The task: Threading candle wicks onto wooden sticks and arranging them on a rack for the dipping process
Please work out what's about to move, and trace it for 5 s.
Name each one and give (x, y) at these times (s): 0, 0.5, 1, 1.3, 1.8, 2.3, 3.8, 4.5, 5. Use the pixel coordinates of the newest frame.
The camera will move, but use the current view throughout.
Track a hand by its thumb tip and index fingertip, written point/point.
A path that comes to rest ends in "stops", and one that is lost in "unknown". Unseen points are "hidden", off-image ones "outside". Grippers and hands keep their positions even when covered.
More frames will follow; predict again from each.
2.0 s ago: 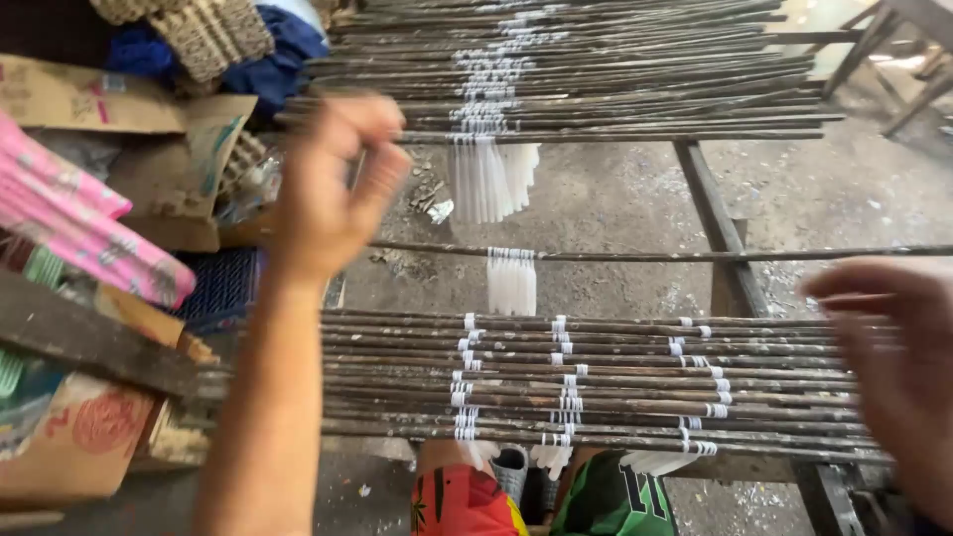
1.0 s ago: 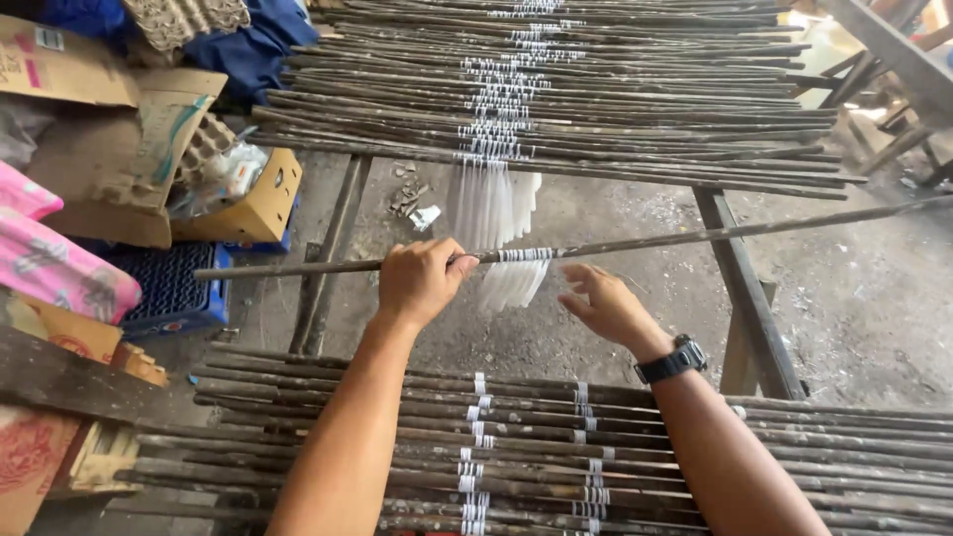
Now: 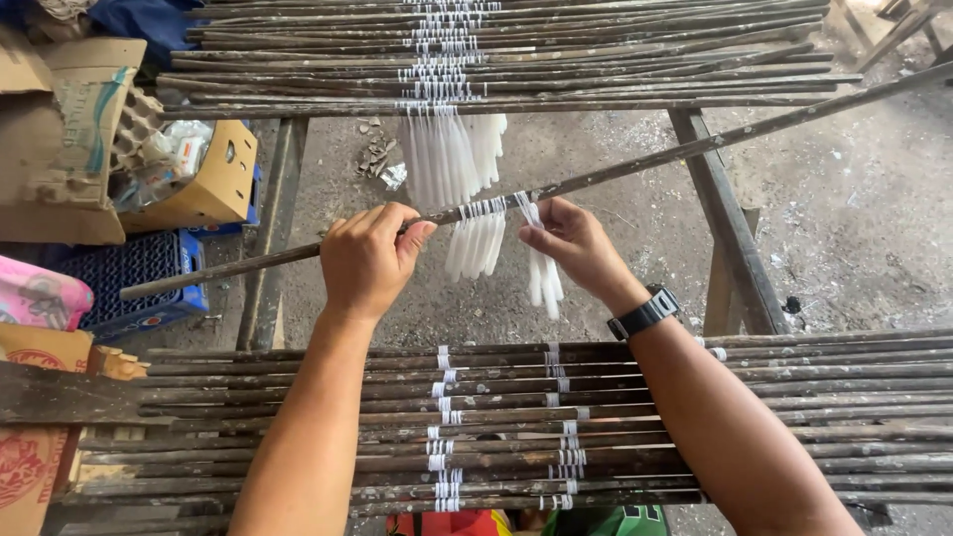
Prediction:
wooden stick with white candles: (514, 201) (500, 194) (532, 213) (522, 204) (490, 200) (528, 266) (509, 293) stops
left hand: (429, 225)/(412, 222) (419, 225)/(401, 221) (439, 235)/(420, 229) (429, 232)/(411, 227) (384, 220)/(359, 223) (426, 248)/(404, 256) (419, 281)/(403, 288) stops
right hand: (521, 239)/(524, 228) (532, 237)/(509, 219) (508, 248)/(521, 237) (528, 225)/(533, 223) (620, 176)/(615, 179) (758, 209)/(756, 204) (473, 299)/(477, 279) (485, 292)/(487, 276) (483, 300)/(481, 286)

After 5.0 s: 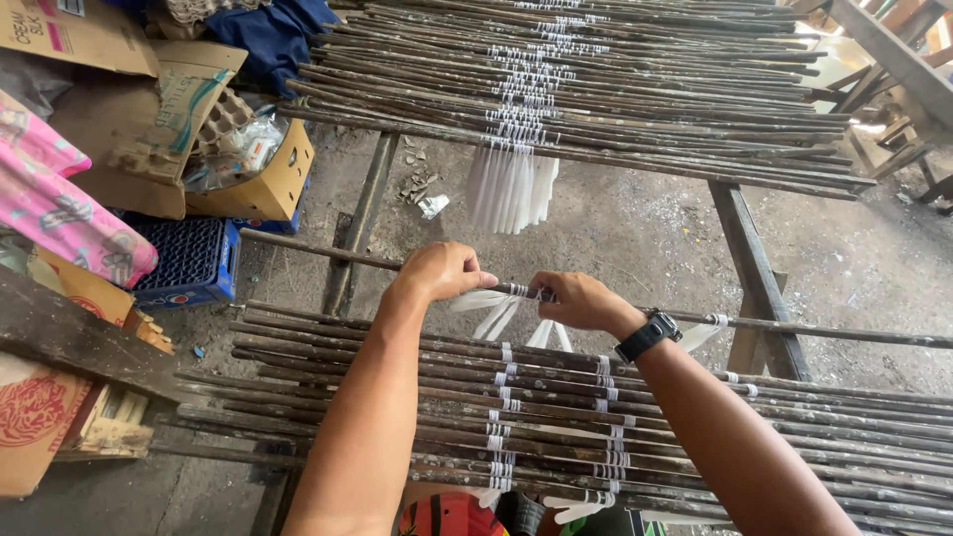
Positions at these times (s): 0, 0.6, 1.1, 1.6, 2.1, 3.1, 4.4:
left hand: (491, 283)/(474, 286) (489, 284)/(474, 286) (491, 284)/(474, 287) (494, 282)/(475, 285) (491, 282)/(474, 285) (496, 283)/(478, 285) (529, 300)/(525, 295)
right hand: (540, 311)/(536, 300) (550, 305)/(546, 305) (563, 298)/(550, 292) (528, 307)/(534, 292) (562, 308)/(564, 299) (577, 309)/(585, 301) (610, 319)/(613, 317)

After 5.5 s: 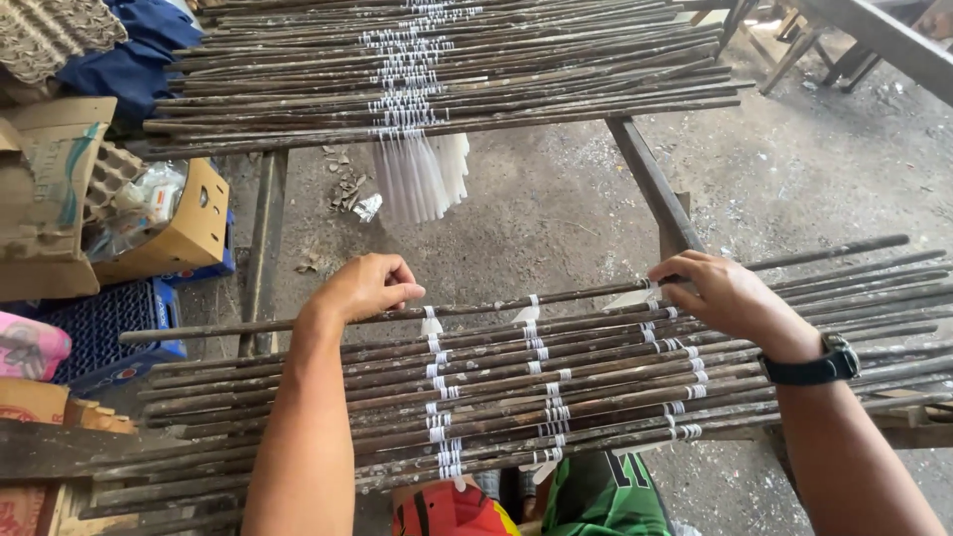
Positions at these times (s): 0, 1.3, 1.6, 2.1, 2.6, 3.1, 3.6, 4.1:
wooden stick with white candles: (514, 304) (499, 325) stops
wooden stick with white candles: (450, 130) (458, 126) (476, 155) (522, 225) (512, 238) (498, 231) (492, 205) (490, 197)
left hand: (423, 294)/(410, 296) (412, 292)/(400, 288) (412, 280)/(403, 274) (395, 239)/(383, 224) (401, 261)/(389, 253) (402, 252)/(396, 252) (397, 238)/(387, 235) (397, 231)/(386, 227)
right hand: (665, 289)/(652, 277) (456, 166)/(451, 126) (468, 187)/(461, 156) (501, 232)/(509, 232) (515, 249)/(520, 239) (480, 276)/(500, 275) (467, 243)/(480, 232) (487, 214)/(495, 220)

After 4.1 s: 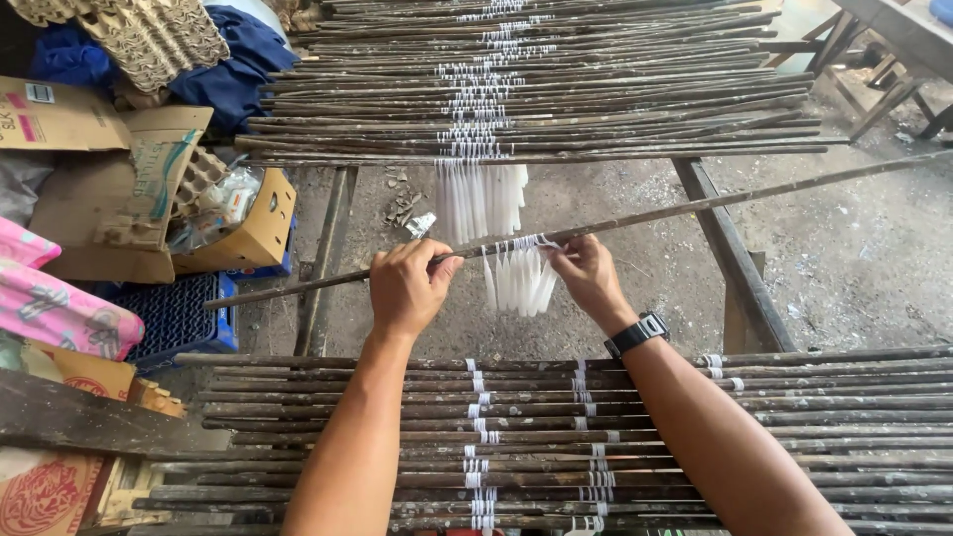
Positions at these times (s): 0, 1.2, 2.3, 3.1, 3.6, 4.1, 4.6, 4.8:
wooden stick with white candles: (554, 237) (568, 230) (545, 218) (567, 284) (569, 287) (572, 291) (571, 289) (566, 284)
left hand: (458, 261)/(447, 256) (462, 259)/(449, 254) (436, 256)/(423, 252) (473, 285)/(467, 282) (472, 297)/(465, 293) stops
right hand: (548, 253)/(555, 259) (534, 277)/(538, 263) (555, 269)/(536, 236) (615, 279)/(619, 279) (604, 292)/(609, 286) (674, 297)/(676, 291) (558, 290)/(561, 284) (538, 292)/(539, 280)

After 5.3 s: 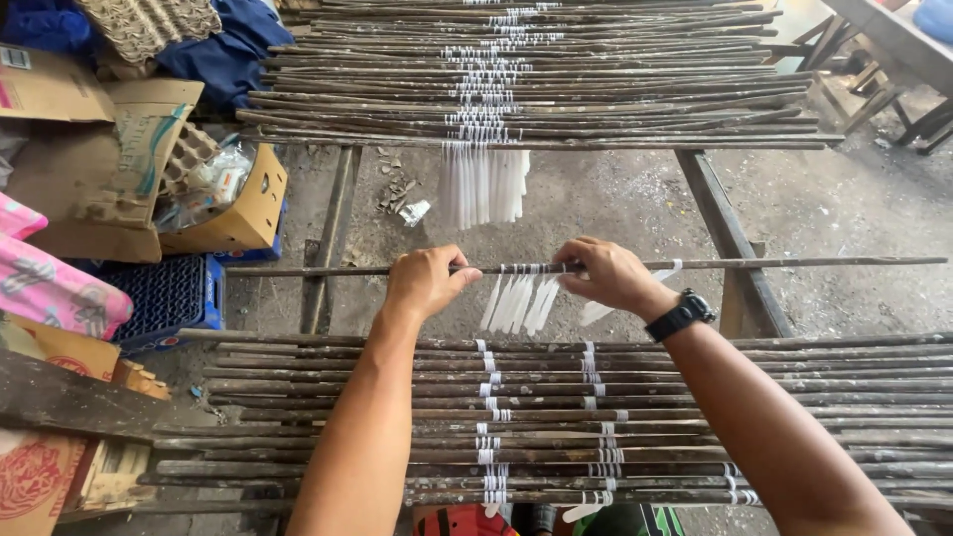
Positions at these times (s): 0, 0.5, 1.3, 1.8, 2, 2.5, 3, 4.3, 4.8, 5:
wooden stick with white candles: (570, 266) (571, 268) (570, 268) (568, 267) (566, 267) (565, 268) (566, 269) (567, 285) (559, 327) (549, 332)
left hand: (474, 278)/(464, 277) (475, 278)/(466, 277) (477, 280)/(467, 278) (477, 280)/(467, 278) (477, 279)/(467, 278) (478, 280)/(467, 279) (478, 280)/(467, 279) (473, 284)/(462, 295) (462, 310)/(458, 315) (460, 308)/(453, 311)
right hand: (558, 283)/(558, 267) (547, 279)/(551, 273) (540, 286)/(546, 276) (548, 281)/(548, 276) (545, 288)/(547, 278) (579, 282)/(576, 271) (580, 275)/(583, 270) (631, 293)/(622, 285) (635, 331)/(624, 327) (630, 329)/(618, 326)

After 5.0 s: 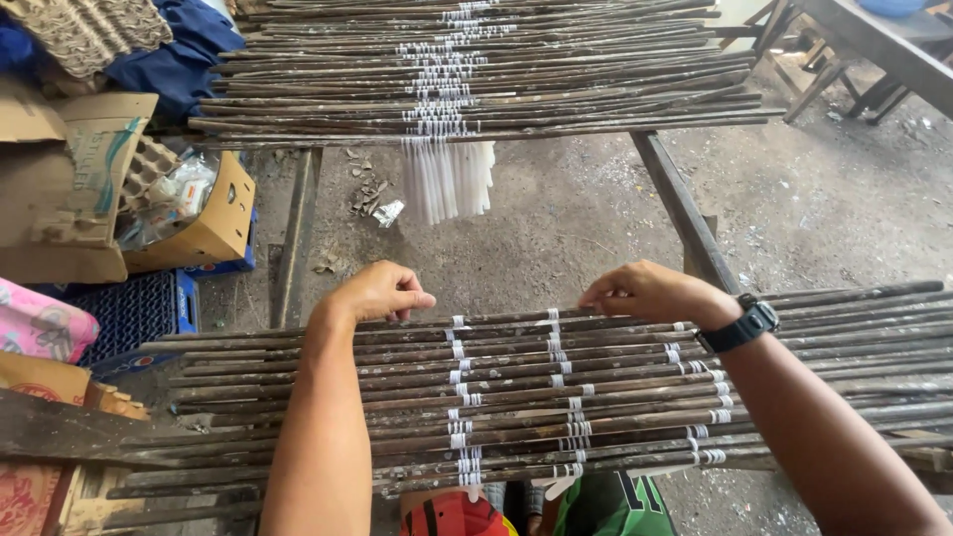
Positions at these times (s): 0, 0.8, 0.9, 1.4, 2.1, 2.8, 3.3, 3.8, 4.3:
wooden stick with white candles: (488, 137) (484, 134) (477, 144) (505, 230) (500, 240) (507, 241) stops
left hand: (427, 303)/(421, 307) (437, 296)/(423, 310) (437, 294)/(428, 305) (414, 245)/(404, 223) (419, 258)/(412, 254) stops
right hand: (591, 310)/(582, 308) (481, 171)/(476, 135) (485, 179)/(477, 144) (522, 236)/(517, 228) (487, 243)/(474, 236) (491, 259)/(485, 247) (481, 258)/(486, 250) (544, 236)/(530, 229) (510, 242)/(508, 236)

